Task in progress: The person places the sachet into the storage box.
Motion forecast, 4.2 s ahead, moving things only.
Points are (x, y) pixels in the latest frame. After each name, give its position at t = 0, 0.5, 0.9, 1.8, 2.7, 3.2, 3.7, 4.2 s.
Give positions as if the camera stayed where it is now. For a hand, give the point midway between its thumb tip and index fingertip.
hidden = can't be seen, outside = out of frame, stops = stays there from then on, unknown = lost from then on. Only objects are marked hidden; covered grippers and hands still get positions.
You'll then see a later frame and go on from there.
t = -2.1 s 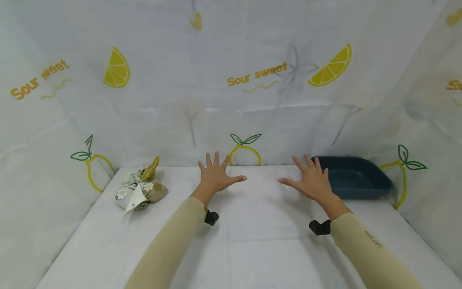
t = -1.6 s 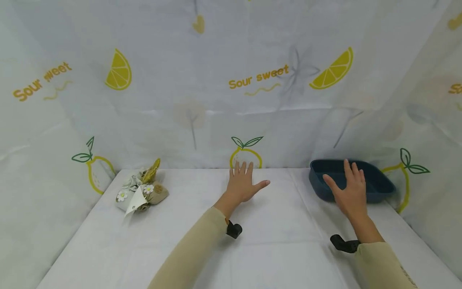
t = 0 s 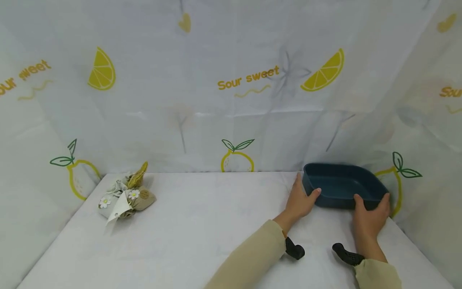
dark blue storage box: (344, 186) (343, 186) (337, 188) (306, 185) (269, 182) (250, 183) (231, 182) (232, 182)
left hand: (315, 180) (317, 180) (311, 182) (280, 180) (243, 178) (223, 178) (203, 179) (204, 178)
right hand: (384, 195) (384, 197) (381, 197) (343, 187) (300, 184) (281, 182) (261, 181) unknown

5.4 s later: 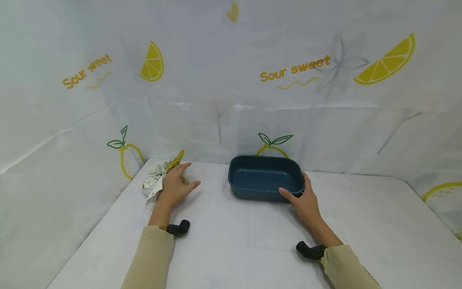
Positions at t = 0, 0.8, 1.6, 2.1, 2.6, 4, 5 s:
tan drawstring sachet: hidden (185, 183) (187, 174) (199, 169) (236, 160) (254, 180) (253, 179)
left hand: (201, 174) (198, 181) (202, 174) (216, 169) (250, 163) (268, 185) (262, 178)

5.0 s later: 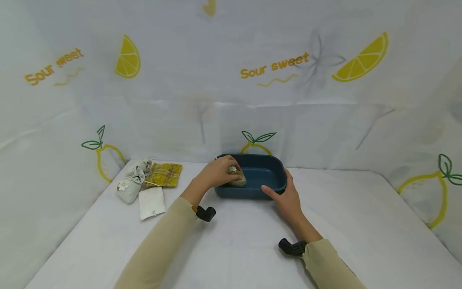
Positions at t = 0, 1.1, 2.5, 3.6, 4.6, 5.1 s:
flat white sachet: (152, 203) (152, 203) (152, 198) (150, 196) (160, 188) (194, 173)
left hand: (246, 176) (176, 188) (169, 196) (167, 196) (178, 189) (212, 174)

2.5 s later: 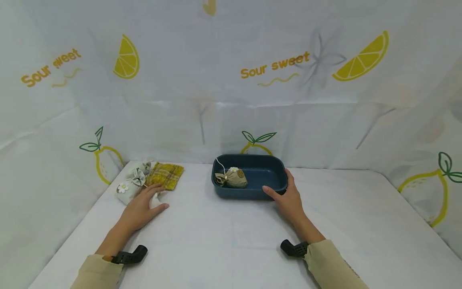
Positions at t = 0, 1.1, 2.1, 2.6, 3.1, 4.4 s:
flat white sachet: (154, 201) (153, 198) (162, 190) (196, 174) (228, 162) (257, 178)
left hand: (170, 197) (167, 197) (179, 191) (213, 175) (244, 165) (270, 179)

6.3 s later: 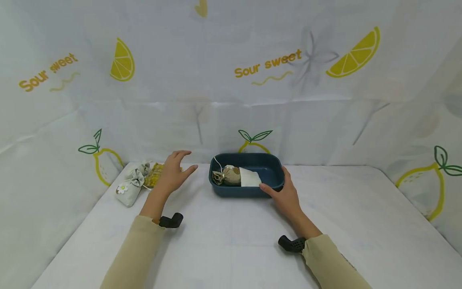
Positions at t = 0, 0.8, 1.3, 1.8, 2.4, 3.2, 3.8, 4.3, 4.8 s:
yellow plaid sachet: (155, 175) (171, 170) (175, 174) (176, 176) (179, 175) (189, 164) (221, 159) (241, 167) (245, 175)
left hand: (199, 160) (180, 168) (181, 170) (183, 173) (185, 175) (197, 164) (228, 157) (246, 165) (249, 172)

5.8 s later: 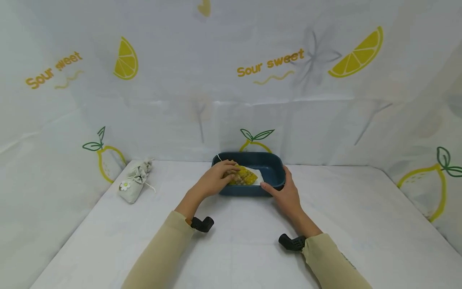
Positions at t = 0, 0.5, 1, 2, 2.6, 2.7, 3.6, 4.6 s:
pale grey drawstring sachet with daisy: (131, 188) (131, 188) (131, 188) (131, 188) (133, 182) (133, 182) (124, 175) (171, 171)
left hand: (242, 174) (212, 174) (179, 170) (149, 177) (142, 176) (142, 175) (132, 168) (185, 165)

